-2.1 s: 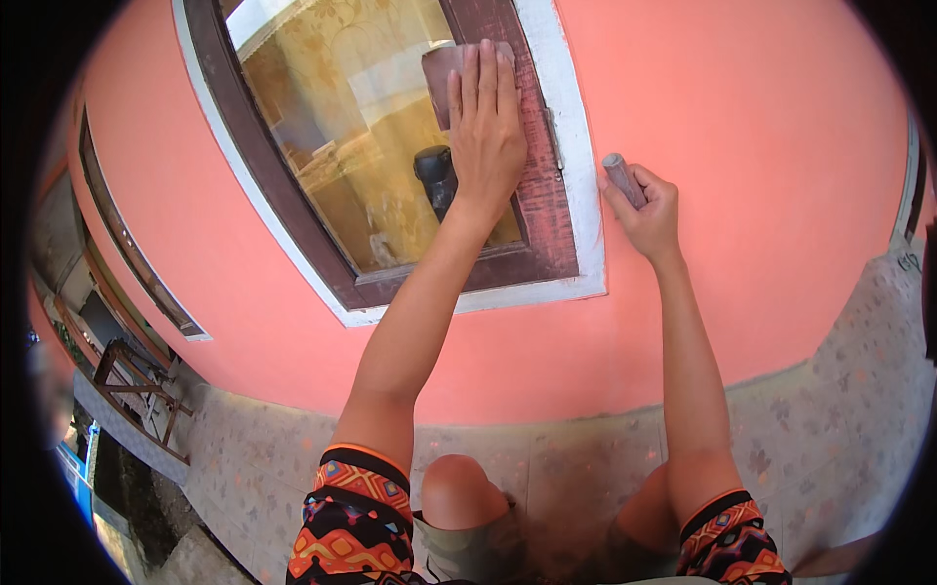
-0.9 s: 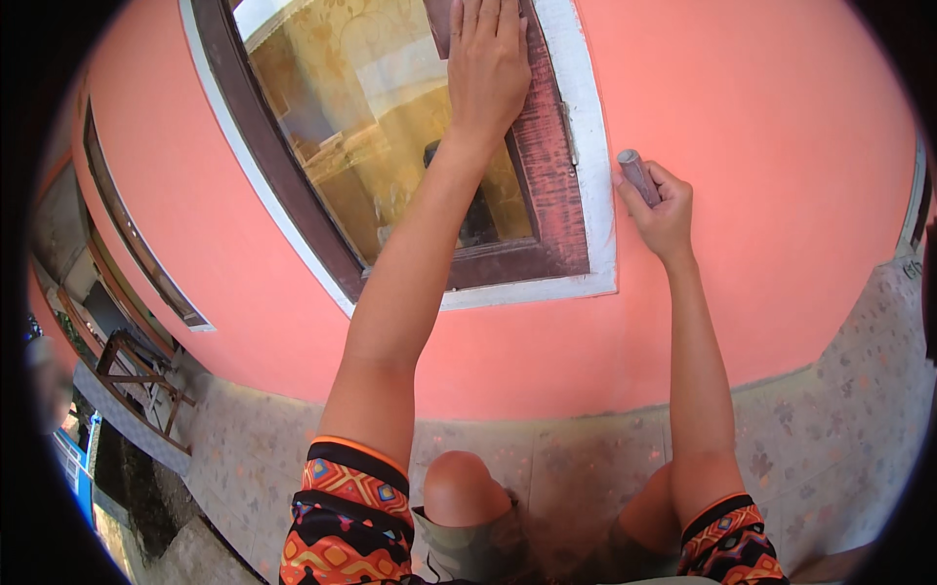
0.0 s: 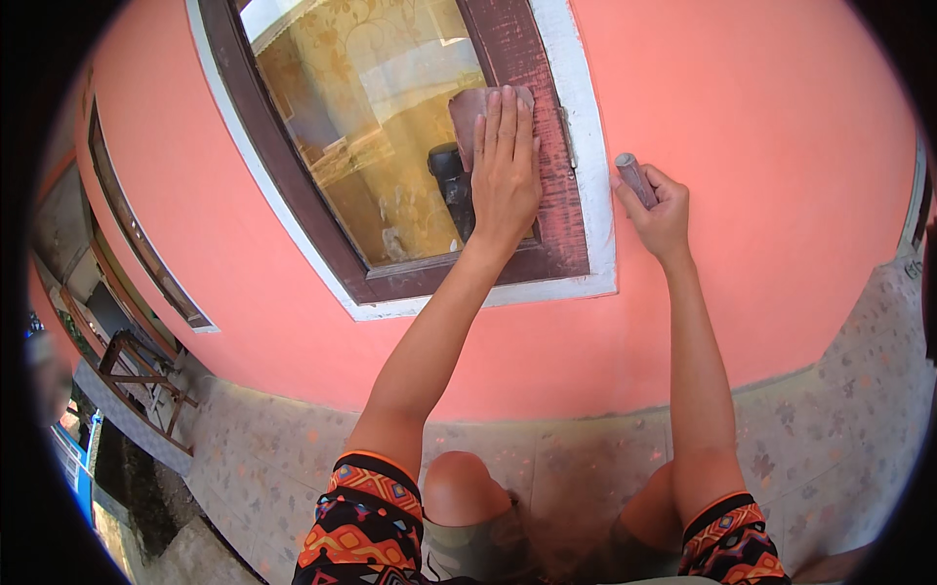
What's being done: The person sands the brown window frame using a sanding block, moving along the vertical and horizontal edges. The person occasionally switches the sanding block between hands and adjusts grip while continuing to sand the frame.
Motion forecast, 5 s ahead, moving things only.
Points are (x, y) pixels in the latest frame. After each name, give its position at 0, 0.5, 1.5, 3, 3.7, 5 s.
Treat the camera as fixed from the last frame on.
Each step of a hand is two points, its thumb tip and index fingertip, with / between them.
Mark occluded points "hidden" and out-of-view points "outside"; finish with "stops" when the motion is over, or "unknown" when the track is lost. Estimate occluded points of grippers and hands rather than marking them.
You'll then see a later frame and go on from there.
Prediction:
folded brown sandpaper piece: (486, 124) (466, 84) (459, 34) (493, 103) (496, 123) (500, 119)
left hand: (535, 135)/(523, 94) (524, 98)/(504, 59) (518, 46)/(500, 7) (542, 124)/(533, 85) (541, 142)/(535, 101) (544, 134)/(541, 96)

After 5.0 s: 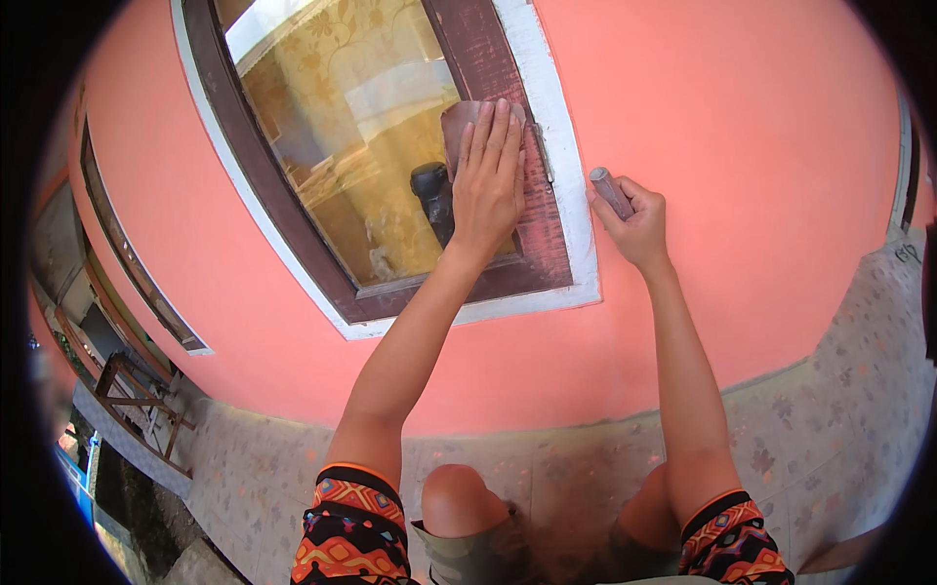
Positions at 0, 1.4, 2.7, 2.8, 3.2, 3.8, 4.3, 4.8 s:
folded brown sandpaper piece: (477, 137) (462, 123) (459, 74) (446, 33) (486, 137) (477, 131) (472, 96) (469, 74)
left hand: (521, 150)/(516, 112) (505, 136)/(501, 97) (508, 92)/(502, 54) (497, 49)/(490, 13) (524, 156)/(521, 118) (519, 148)/(516, 107) (514, 117)/(510, 77) (516, 86)/(514, 49)

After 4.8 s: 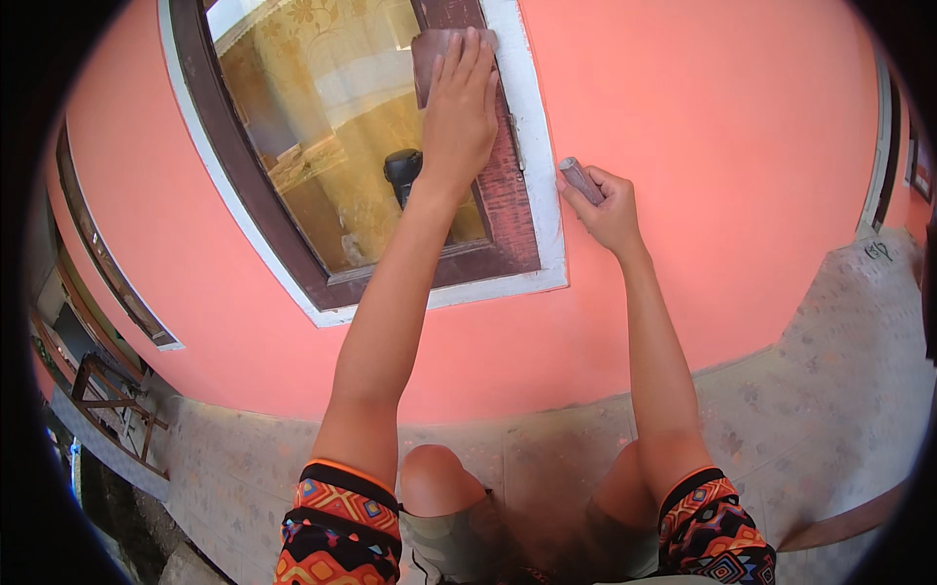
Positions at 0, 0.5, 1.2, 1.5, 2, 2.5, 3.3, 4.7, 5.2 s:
folded brown sandpaper piece: (448, 64) (538, 289) (518, 278) (506, 277) (508, 278) (504, 270) (467, 304) (453, 245) (502, 242)
curled sandpaper sheet with pale backing: (581, 181) (601, 169) (579, 261) (572, 261) (568, 262) (560, 266) (487, 280) (518, 213) (542, 200)
left hand: (493, 78)/(493, 43) (511, 291)/(533, 284) (447, 268)/(501, 258) (477, 277)/(492, 251) (518, 298)/(494, 260) (510, 283)/(477, 255) (473, 281)/(475, 283) (474, 205)/(480, 204) (513, 188)/(511, 170)
right hand: (563, 182)/(572, 194) (572, 172)/(584, 184) (550, 259)/(553, 263) (540, 260)/(543, 260) (536, 266)/(538, 266) (524, 271)/(531, 271) (490, 297)/(495, 285) (554, 219)/(540, 215) (572, 223)/(563, 201)

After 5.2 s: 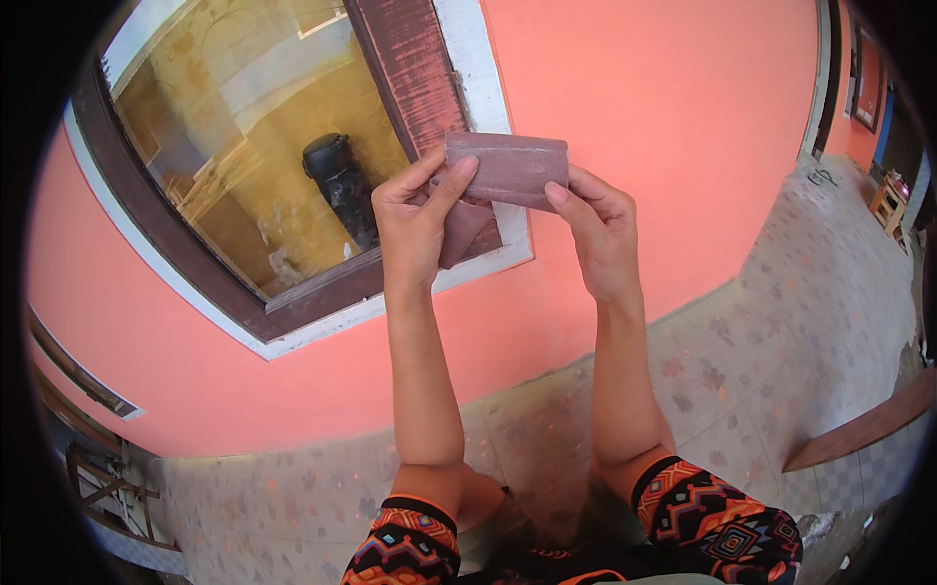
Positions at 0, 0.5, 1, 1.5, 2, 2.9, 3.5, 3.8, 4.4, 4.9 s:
folded brown sandpaper piece: (463, 230) (476, 259) (525, 255) (479, 203) (470, 213) (475, 219) stops
curled sandpaper sheet with pale backing: (507, 171) (554, 173) (570, 134) (465, 92) (429, 71) (430, 48) (436, 69) outside outside (423, 15)
left hand: (469, 161)/(460, 139) (517, 202)/(500, 134) (534, 173)/(515, 119) (507, 212)/(497, 189) (492, 218)/(489, 210) stops
right hand: (550, 195)/(533, 170) (593, 220)/(561, 153) (569, 188)/(567, 121) (488, 122)/(439, 47) (437, 96)/(401, 32) (447, 70)/(400, 19) (455, 89)/(407, 40) outside outside (435, 44)/outside

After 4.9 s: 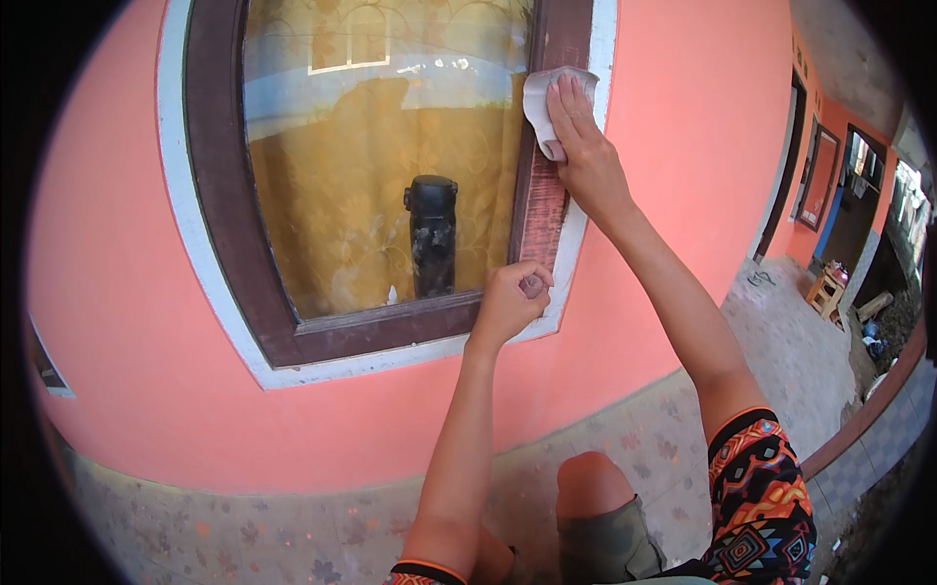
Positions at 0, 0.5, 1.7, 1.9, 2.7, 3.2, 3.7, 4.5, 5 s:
curled sandpaper sheet with pale backing: (556, 111) (552, 159) (547, 135) (539, 138) (543, 115) (550, 92) (552, 86) (541, 163) (547, 117)
right hand: (550, 136)/(549, 86) (558, 183)/(544, 129) (547, 161)/(541, 104) (537, 165)/(538, 101) (529, 140)/(543, 87) (544, 126)/(549, 73) (542, 118)/(552, 70) (542, 176)/(545, 126) (545, 136)/(548, 91)

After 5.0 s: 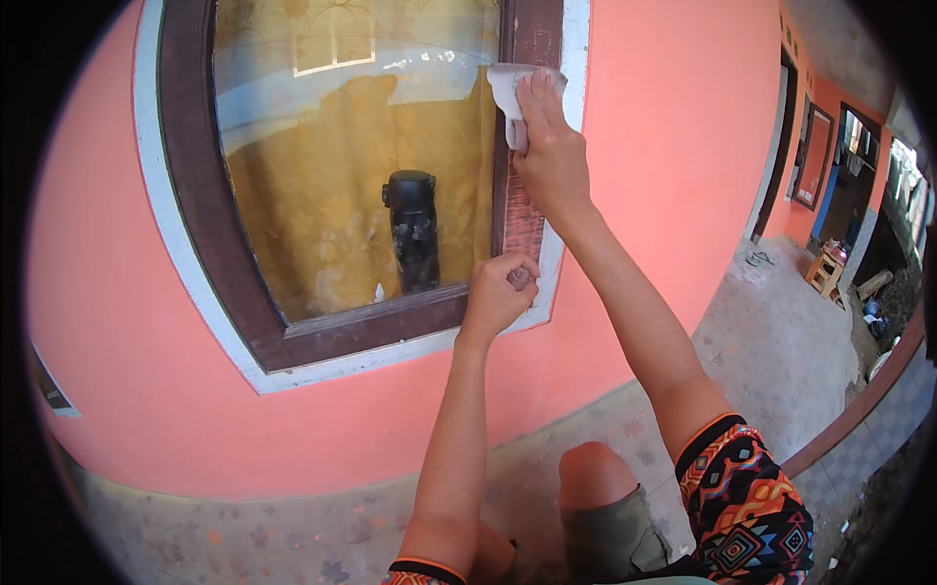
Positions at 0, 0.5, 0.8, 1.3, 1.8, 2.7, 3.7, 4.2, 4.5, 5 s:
curled sandpaper sheet with pale backing: (524, 104) (524, 58) (515, 127) (516, 155) (522, 128) (524, 65) (516, 164) (525, 154) (530, 69) (527, 134)
right hand: (523, 123)/(523, 77) (519, 87)/(523, 44) (524, 141)/(513, 92) (523, 169)/(515, 117) (528, 145)/(521, 95) (521, 95)/(520, 43) (519, 180)/(514, 124) (528, 173)/(523, 118) (528, 98)/(530, 47) (532, 151)/(519, 103)

